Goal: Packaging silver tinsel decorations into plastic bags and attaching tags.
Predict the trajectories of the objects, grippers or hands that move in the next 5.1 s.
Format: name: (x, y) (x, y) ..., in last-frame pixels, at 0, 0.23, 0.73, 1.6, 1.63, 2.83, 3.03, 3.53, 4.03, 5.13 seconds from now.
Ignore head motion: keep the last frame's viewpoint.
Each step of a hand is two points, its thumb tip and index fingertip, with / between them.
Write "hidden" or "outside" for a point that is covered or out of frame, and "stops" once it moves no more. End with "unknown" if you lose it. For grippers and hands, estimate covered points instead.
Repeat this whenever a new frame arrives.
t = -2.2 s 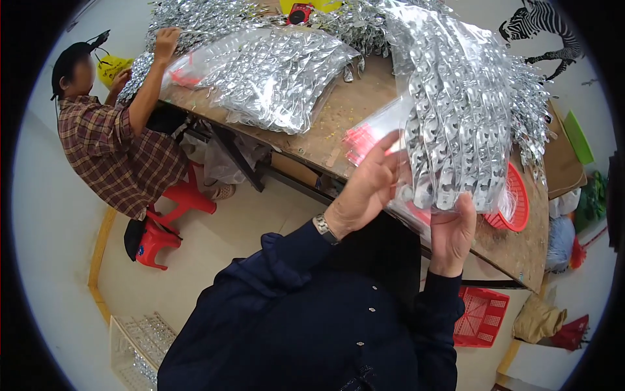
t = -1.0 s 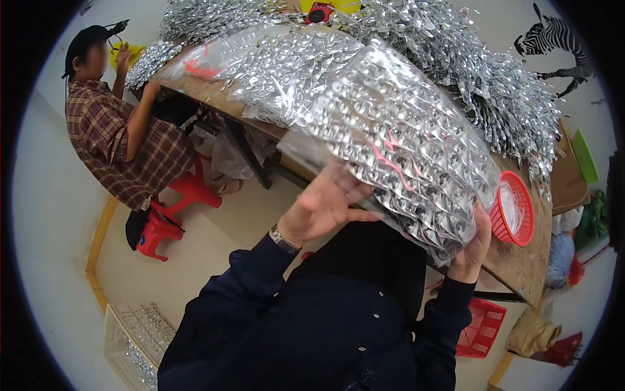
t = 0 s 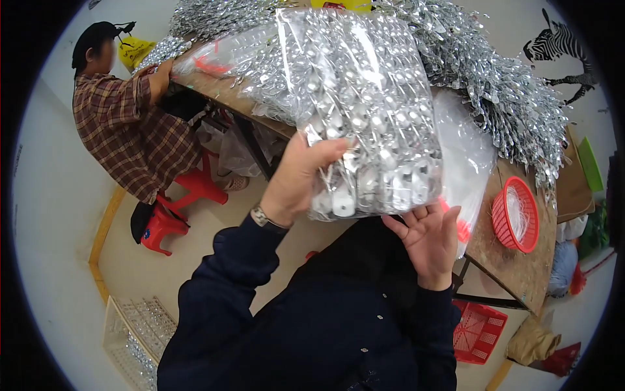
clear bag of silver spirals: (361, 115) (340, 105) (298, 56) (310, 67) stops
silver spiral strip: (376, 75) (376, 75) (376, 75) (376, 75) (376, 75) hidden hidden (378, 64) (377, 66) (422, 108)
silver spiral strip: (388, 70) (388, 70) (388, 70) (388, 70) (388, 70) hidden hidden (393, 67) (393, 68) (450, 118)
left hand: (343, 144)/(348, 116) (306, 124)/(317, 105) (253, 38)/(261, 40) (262, 30)/(258, 31) (261, 28)/(257, 29) (386, 89)/(385, 82) (387, 84)/(386, 78) (385, 82)/(384, 81) (389, 84)/(387, 84) (428, 149)/(429, 139)
right hand: (459, 205)/(418, 180) (430, 181)/(399, 165) (332, 108)/(324, 101) (311, 103)/(314, 98) (312, 106)/(314, 100) (404, 254)/(400, 237) (404, 260)/(401, 244) (403, 260)/(400, 245) (401, 262)/(398, 248) (453, 231)/(461, 206)

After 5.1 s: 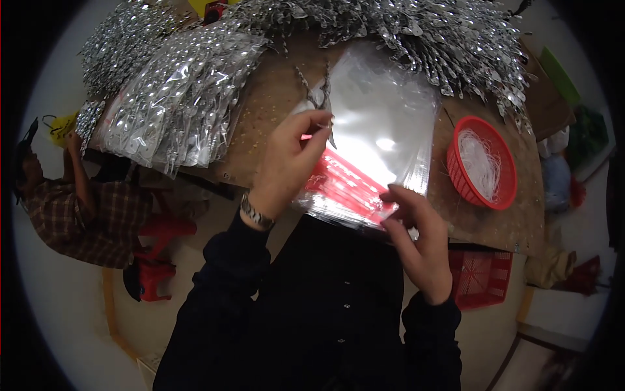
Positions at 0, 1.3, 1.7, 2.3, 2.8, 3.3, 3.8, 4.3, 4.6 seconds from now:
silver spiral strip: (304, 84) (331, 92) (451, 198) (416, 208) (365, 234) (344, 222) (336, 220) stops
silver spiral strip: (327, 88) (375, 99) (461, 220) (444, 231) (464, 189) (452, 198) (432, 217) stops
round red basket of strings: (481, 163) (368, 115) stops
left hand: (325, 132)/(326, 118) (352, 231)/(360, 199) (362, 285)/(394, 269) (421, 220)/(433, 213) (373, 185)/(386, 187) (350, 174)/(363, 175) (338, 169)/(351, 170) stops
right hand: (386, 223)/(389, 190) (383, 169)/(389, 143) (460, 204)/(480, 165) (432, 256)/(438, 247) (457, 189)/(462, 183) (445, 182)/(459, 161) (419, 146)/(420, 137) (380, 125)/(385, 121) (382, 118)/(388, 119)

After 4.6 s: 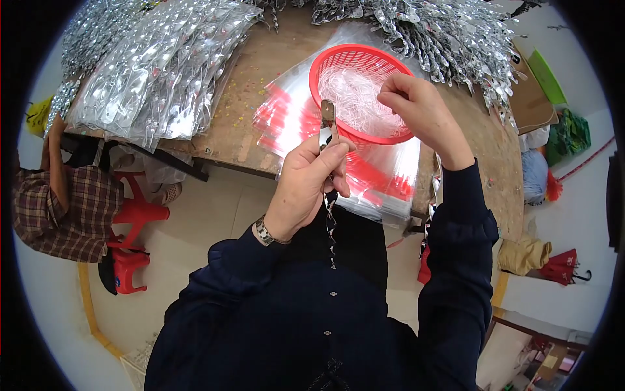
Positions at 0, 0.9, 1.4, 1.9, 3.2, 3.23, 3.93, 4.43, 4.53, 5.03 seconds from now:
silver spiral strip: (330, 197) (332, 200) (334, 197) (362, 195) (352, 223) (351, 223) (358, 223) (369, 218) (369, 218) (382, 215)
thin white string: hidden (380, 93) (381, 92) (398, 118) (407, 207) (407, 207) (403, 203) (408, 193) stops
left hand: (338, 146)/(350, 148) (342, 146)/(354, 147) (348, 146)/(357, 143) (390, 148)/(397, 142) (371, 171)/(392, 192) (369, 170)/(392, 191) (372, 174)/(396, 192) (381, 188)/(397, 180) (381, 189)/(398, 180) (387, 200)/(401, 204)
right hand: (383, 97)/(388, 99) (386, 90)/(390, 96) (397, 79)/(392, 88) (413, 125)/(405, 136) (417, 212)/(417, 212) (416, 212)/(416, 212) (413, 209)/(413, 210) (414, 202)/(412, 203) stops

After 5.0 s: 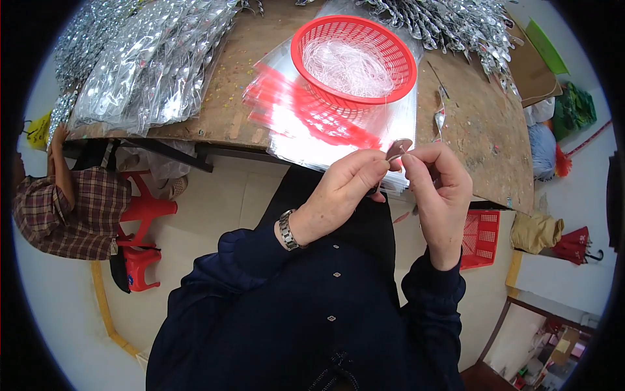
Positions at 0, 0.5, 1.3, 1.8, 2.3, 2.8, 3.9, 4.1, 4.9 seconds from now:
silver spiral strip: (376, 179) (383, 186) (372, 204) (377, 202) (373, 195) (363, 194) (363, 202) (357, 201) (351, 203)
thin white string: (402, 153) (407, 160) (412, 174) (412, 172) (395, 168) (376, 183) (388, 203) (388, 203) (402, 187)
left hand: (380, 161)/(397, 167) (390, 176)/(399, 181) (395, 174)/(408, 162) (394, 171)/(408, 166) (386, 155)/(396, 153) (364, 175)/(370, 176) (345, 148)/(360, 150) (343, 134)/(360, 133) (361, 143)/(374, 140)
right hand: (409, 159)/(406, 160) (416, 160)/(416, 158) (417, 177)/(419, 174) (416, 174)/(417, 172) (410, 168)/(412, 164) (384, 187)/(383, 184) (421, 215)/(414, 205) (431, 229)/(430, 223) (438, 201)/(437, 200)

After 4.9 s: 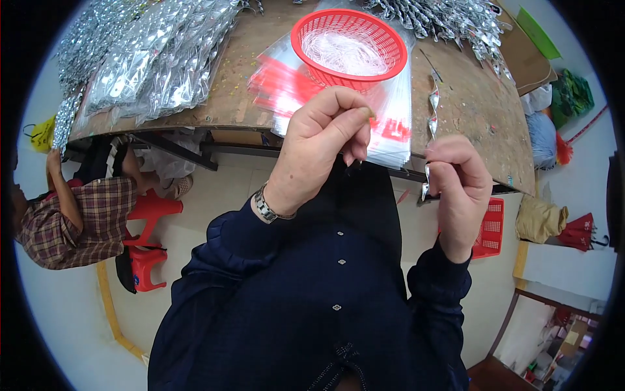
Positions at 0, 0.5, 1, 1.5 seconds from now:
silver spiral strip: (352, 167) (347, 180) (354, 189) (345, 187)
thin white string: (398, 149) (384, 141) (383, 167) (373, 180)
left hand: (357, 110)/(369, 107) (370, 128)/(379, 109) (378, 147)/(387, 139) (372, 144)/(378, 146)
right hand: (435, 162)/(433, 160) (393, 149)/(391, 136) (396, 150)/(393, 147) (379, 161)/(378, 129)

